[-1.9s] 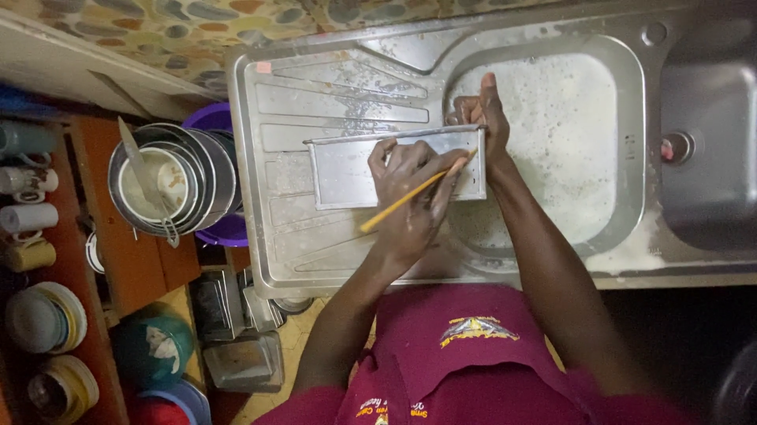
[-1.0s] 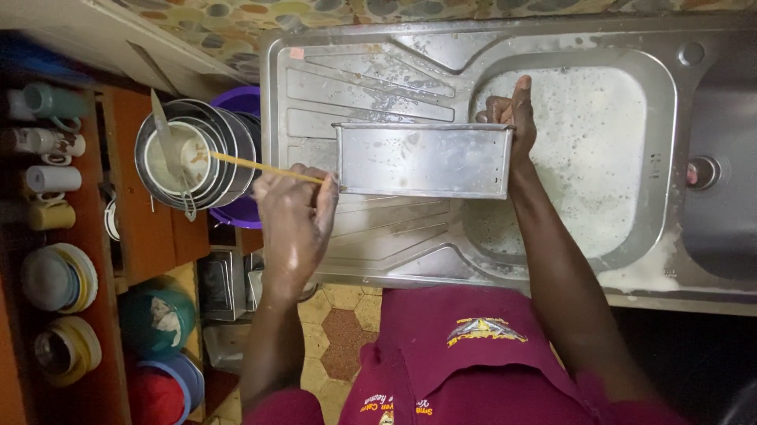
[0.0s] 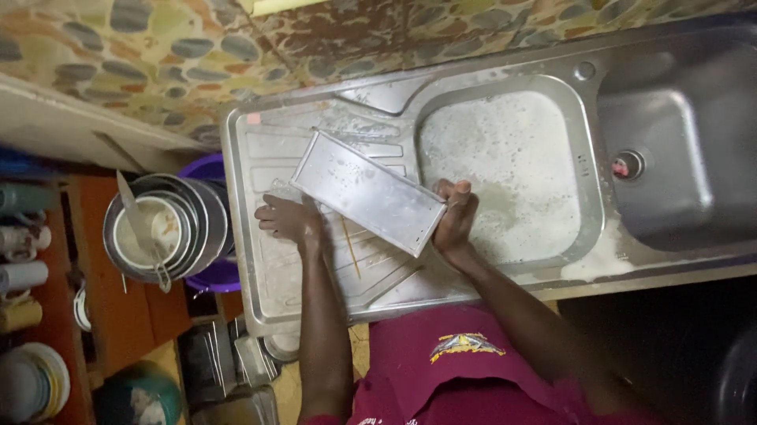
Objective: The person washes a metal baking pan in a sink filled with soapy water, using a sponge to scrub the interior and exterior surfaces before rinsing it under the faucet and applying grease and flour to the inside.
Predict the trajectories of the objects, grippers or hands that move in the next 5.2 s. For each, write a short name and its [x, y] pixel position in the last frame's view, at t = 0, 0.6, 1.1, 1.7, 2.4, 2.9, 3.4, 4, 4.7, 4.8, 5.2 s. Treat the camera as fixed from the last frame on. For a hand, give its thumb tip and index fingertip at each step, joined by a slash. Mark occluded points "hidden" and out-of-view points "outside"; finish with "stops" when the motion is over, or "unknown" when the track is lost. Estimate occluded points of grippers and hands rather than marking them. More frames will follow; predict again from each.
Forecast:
square metal baking pan: [369, 192] [375, 190] [370, 183] [367, 185] [369, 187] [370, 178] [366, 184] [370, 184] [361, 159] stops
thin yellow wooden stick: [349, 242] [349, 242] [349, 242] [349, 242] [349, 242] [349, 242] [349, 242] [349, 242] [349, 242] [349, 242] [333, 219]
gray scouring sponge: [283, 196] [317, 159] [422, 191] [382, 212] [286, 173] [396, 168] [272, 170] [318, 209] [286, 219] [291, 228] [291, 228]
left hand: [303, 198]/[263, 199] [328, 158]/[321, 155] [428, 208]/[439, 197] [411, 238]/[413, 249] [310, 200]/[329, 205] [403, 188]/[407, 174] [278, 162]/[278, 157] [330, 206]/[328, 202] [320, 215]/[304, 214] [333, 219]/[315, 220] [333, 221]/[336, 228]
right hand: [469, 183]/[443, 212] [469, 175]/[444, 207] [473, 174]/[442, 203] [467, 171]/[440, 199] [467, 169]/[442, 198] [470, 166]/[445, 193] [465, 171]/[444, 196] [430, 190]/[430, 203] [409, 150]/[409, 176] [413, 150]/[411, 175] [427, 159]/[425, 191]

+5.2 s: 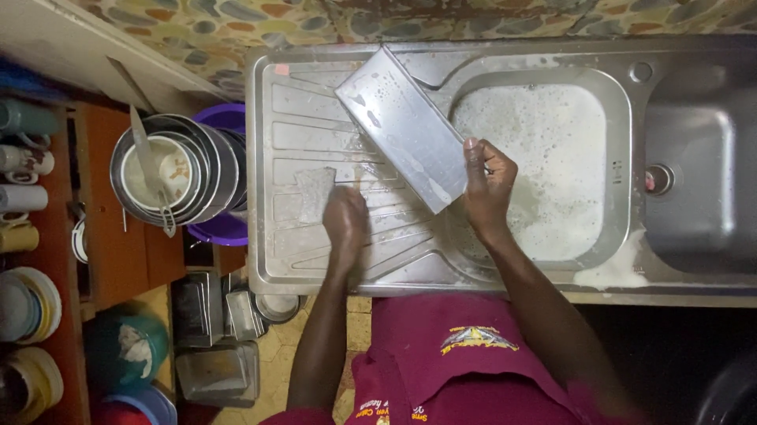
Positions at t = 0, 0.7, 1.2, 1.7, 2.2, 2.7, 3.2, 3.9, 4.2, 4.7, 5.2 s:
thin yellow wooden stick: [356, 184] [336, 109] [354, 131] [365, 151] [338, 120] [387, 172] [405, 206] [430, 217] [434, 222] [424, 218] [418, 209]
left hand: [353, 192]/[354, 200] [341, 93]/[350, 89] [367, 93]/[375, 87] [380, 121]/[386, 113] [358, 87]/[364, 75] [401, 139]/[408, 130] [431, 166]/[434, 158] [458, 182]/[461, 177] [470, 180]/[466, 176] [473, 179]/[475, 176] [467, 176]/[472, 172]
right hand: [473, 139]/[464, 174] [479, 150]/[467, 184] [483, 150]/[465, 175] [456, 158]/[466, 149] [470, 164]/[471, 148] [466, 162]/[472, 149] [481, 160]/[471, 156] [493, 153]/[463, 177] [487, 156]/[450, 174] [498, 153]/[462, 177] [501, 147]/[462, 174]

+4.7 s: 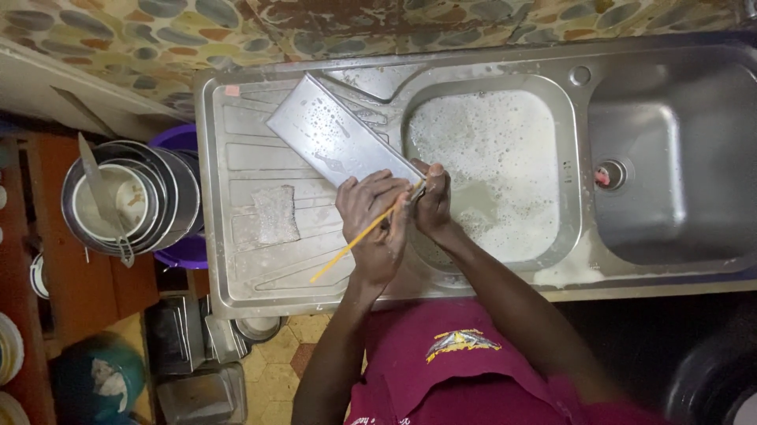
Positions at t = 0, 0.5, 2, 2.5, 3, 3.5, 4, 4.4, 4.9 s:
square metal baking pan: [344, 141] [346, 138] [346, 139] [349, 136] [345, 140] [349, 165] [341, 189] [336, 167] [338, 166]
thin yellow wooden stick: [364, 234] [359, 226] [350, 218] [358, 218] [351, 220] [296, 221] [272, 215] [239, 205] [314, 182]
left hand: [408, 193]/[411, 189] [403, 190]/[408, 185] [394, 183]/[398, 180] [402, 185]/[407, 181] [390, 182]/[397, 178] [329, 188]/[349, 186] [292, 158]/[289, 146] [272, 181]/[299, 194] [296, 204]/[271, 194]
right hand: [440, 163]/[409, 188] [441, 158]/[407, 185] [445, 170]/[401, 187] [441, 171]/[401, 183] [437, 179]/[396, 181] [409, 181]/[405, 205] [377, 177]/[368, 184] [384, 185]/[369, 193] [397, 190]/[385, 210]

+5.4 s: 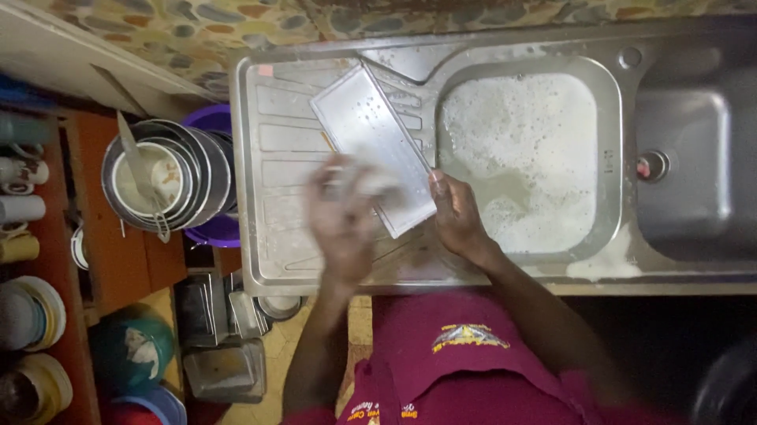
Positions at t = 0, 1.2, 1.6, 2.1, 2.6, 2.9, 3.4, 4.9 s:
square metal baking pan: [375, 148] [392, 146] [471, 149] [459, 170] [478, 160] [490, 162] [480, 169] [473, 180]
thin yellow wooden stick: [331, 148] [331, 148] [331, 148] [331, 148] [331, 148] [331, 148] [350, 143] [483, 118]
gray scouring sponge: [364, 183] [302, 192] [306, 197] stops
left hand: [372, 205]/[368, 189] [315, 193]/[299, 185] [378, 204]/[381, 187] [425, 205]/[383, 189] [417, 215]/[413, 194] [395, 176]/[380, 161] [342, 148]/[342, 156] [472, 121]/[479, 107]
right hand: [442, 176]/[426, 201] [458, 173]/[443, 203] [558, 205]/[538, 223] [444, 257]/[458, 257] [507, 201]/[566, 187] [558, 203]/[546, 193] [553, 215]/[539, 206] [573, 219]/[569, 204]

